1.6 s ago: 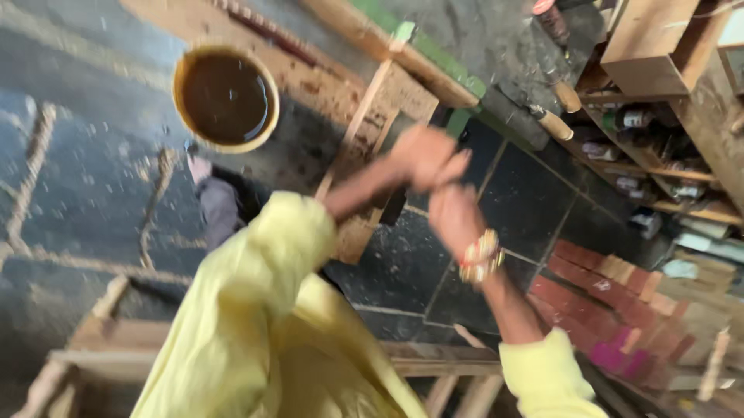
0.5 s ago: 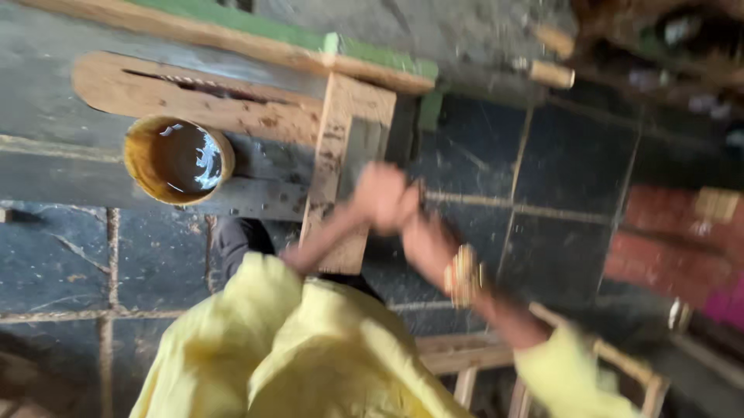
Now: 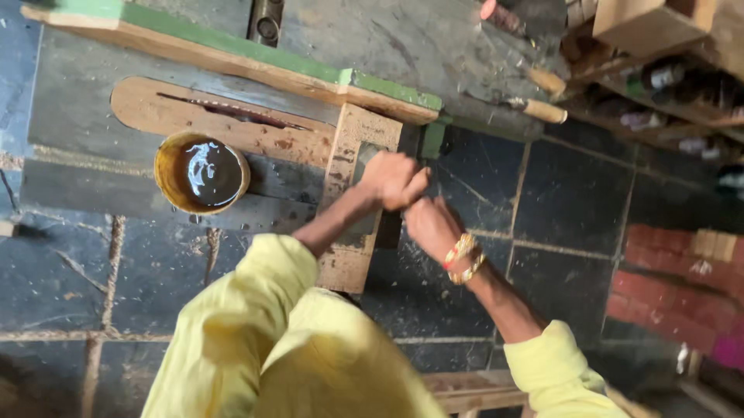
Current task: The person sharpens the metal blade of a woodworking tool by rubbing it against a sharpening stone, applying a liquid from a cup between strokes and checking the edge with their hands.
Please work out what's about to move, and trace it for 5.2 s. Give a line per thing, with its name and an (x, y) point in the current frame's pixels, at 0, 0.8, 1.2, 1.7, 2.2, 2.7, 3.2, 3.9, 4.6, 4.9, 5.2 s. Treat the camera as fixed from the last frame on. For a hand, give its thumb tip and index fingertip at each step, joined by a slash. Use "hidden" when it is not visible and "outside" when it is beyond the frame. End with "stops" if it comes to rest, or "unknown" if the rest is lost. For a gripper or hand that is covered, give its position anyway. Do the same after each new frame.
wide chisel with dark wooden handle: (409, 203) hidden hidden hidden hidden (405, 275) (410, 262) (407, 258) (410, 260) stops
left hand: (430, 175)/(404, 186) (443, 181)/(415, 186) (434, 179)/(407, 186) (451, 154)/(427, 164) (434, 207)/(407, 214) (430, 255)/(405, 259) (430, 239)/(407, 246) (426, 234)/(410, 235) (451, 154)/(438, 155) (442, 168)/(423, 170) (429, 237)/(413, 233)
right hand: (421, 220)/(421, 220) (439, 216)/(437, 214) (431, 220)/(430, 223) (439, 198)/(439, 197) (428, 240)/(429, 239) (432, 247)/(429, 239) (422, 264)/(419, 239) (417, 268)/(412, 256) (445, 212)/(447, 212) (433, 206)/(440, 204) (441, 227)/(434, 211)

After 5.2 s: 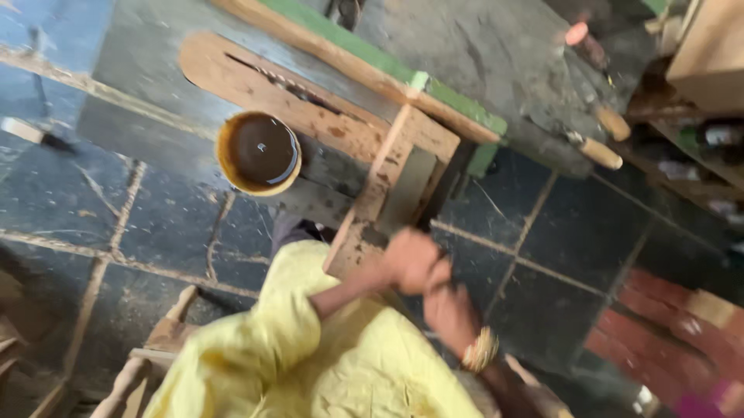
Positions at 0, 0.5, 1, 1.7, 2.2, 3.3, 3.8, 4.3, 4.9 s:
wide chisel with dark wooden handle: (421, 282) (432, 238) (444, 194) hidden hidden (397, 250) (382, 257) (382, 287) (383, 290)
grey sharpening stone: (406, 188) (406, 188) (406, 188) (399, 208) (417, 152) (364, 233) stops
left hand: (445, 263)/(429, 254) (450, 218)/(426, 211) (469, 191)/(443, 185) (451, 214)/(461, 176) (421, 177)/(434, 132) (383, 268)/(396, 232) (352, 271)/(359, 239) (361, 268)/(363, 248) (352, 268)/(350, 251)
right hand: (456, 254)/(453, 236) (452, 244)/(447, 228) (452, 219)/(456, 222) (441, 216)/(441, 208) (439, 234)/(445, 213) (398, 246)/(392, 236) (391, 271)/(382, 276) (383, 297)/(375, 277) (387, 306)/(380, 289)

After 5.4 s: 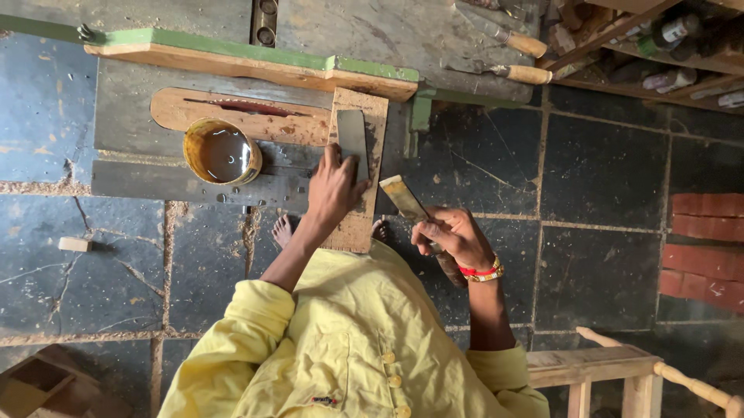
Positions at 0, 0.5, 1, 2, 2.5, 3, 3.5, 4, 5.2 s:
wide chisel with dark wooden handle: (416, 214) (415, 215) (406, 222) (446, 228) (421, 232) (395, 236) (399, 233) (380, 223) (314, 181)
left hand: (368, 186)/(355, 158) (372, 174)/(363, 152) (400, 193)/(393, 188) (390, 197)/(390, 153) (481, 206)/(471, 104) (302, 147)/(277, 81) (249, 156)/(251, 159) (253, 162)/(256, 159) (253, 152)/(256, 151)
right hand: (422, 225)/(417, 236) (422, 228)/(413, 233) (416, 236)/(407, 240) (450, 245)/(440, 251) (425, 247)/(419, 255) (404, 256)/(391, 244) (407, 256)/(401, 232) (385, 243)/(375, 227) (331, 192)/(319, 167)

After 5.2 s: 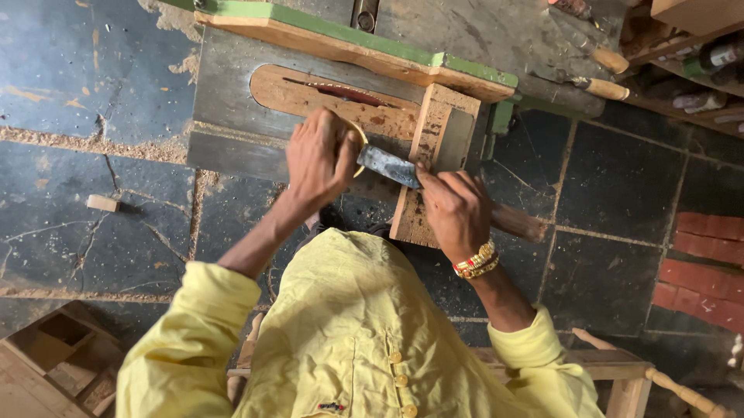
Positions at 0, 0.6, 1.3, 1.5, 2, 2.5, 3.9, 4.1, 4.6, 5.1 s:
wide chisel with dark wooden handle: (409, 175) (411, 182) (443, 194) (460, 197) (479, 202) (461, 184) (464, 162) (461, 182) (447, 211) (446, 195)
left hand: (352, 138)/(347, 135) (409, 141)/(418, 90) (332, 148)/(331, 143) (319, 137)/(321, 139) (282, 138)/(279, 137) (343, 138)/(329, 136) (422, 169)/(423, 145) (415, 193)/(419, 169) (406, 205)/(414, 190) (403, 187)/(408, 172)
right hand: (423, 188)/(419, 163) (423, 190)/(421, 175) (463, 213)/(471, 193) (480, 217)/(491, 198) (495, 212)/(507, 198) (464, 203)/(475, 185) (441, 153)/(442, 145) (432, 172)/(442, 169) (423, 199)/(432, 205) (421, 182)/(439, 172)

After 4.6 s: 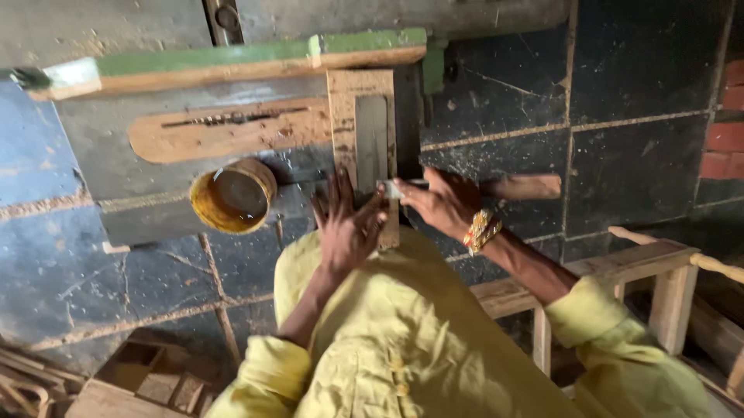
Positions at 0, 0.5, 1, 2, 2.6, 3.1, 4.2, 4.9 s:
wide chisel with dark wooden handle: (428, 188) (425, 166) (424, 124) (412, 151) (416, 154) (399, 116) (467, 147) (474, 139)
grey sharpening stone: (372, 142) (372, 142) (372, 142) (372, 142) (372, 142) (372, 142) (362, 113) (372, 100)
left hand: (379, 197)/(384, 176) (373, 176)/(375, 156) (367, 153)/(372, 139) (359, 163)/(365, 146) (365, 172)/(377, 160) (357, 153)/(353, 131) (369, 91)/(350, 88) (375, 88)/(355, 74)
right hand: (398, 184)/(413, 183) (394, 161)/(415, 138) (396, 139)/(389, 130) (385, 151)/(386, 145) (395, 155)/(398, 138) (373, 129)/(359, 117) (469, 171)/(471, 149) (466, 145)/(470, 115)

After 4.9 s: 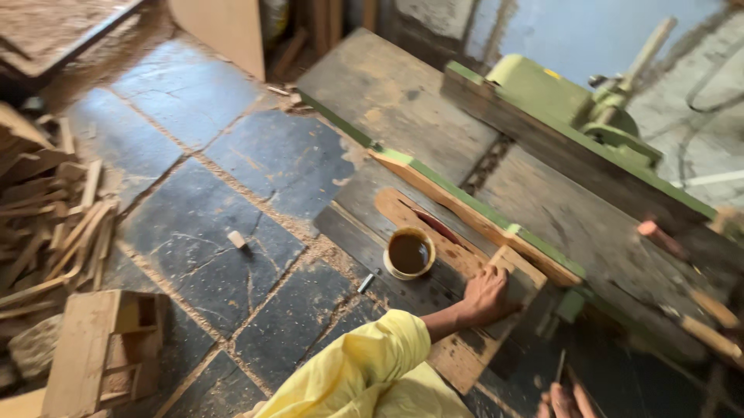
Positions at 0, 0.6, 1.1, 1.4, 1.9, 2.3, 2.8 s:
wide chisel with dark wooden handle: (560, 374) (549, 403) (556, 411) (550, 411) (557, 410) (558, 412) outside
grey sharpening stone: (511, 293) (499, 318) (548, 322) stops
left hand: (508, 294)/(501, 278) (493, 328)/(489, 293) (556, 384)/(557, 359) (549, 364)/(553, 345) (554, 377)/(558, 354) (545, 378)/(547, 369) (529, 395)/(539, 395)
right hand: (554, 371)/(564, 357) (541, 415)/(555, 393) (540, 412)/(565, 399) (537, 414)/(564, 401) (538, 414)/(566, 400) outside/(569, 405) outside/(556, 410)

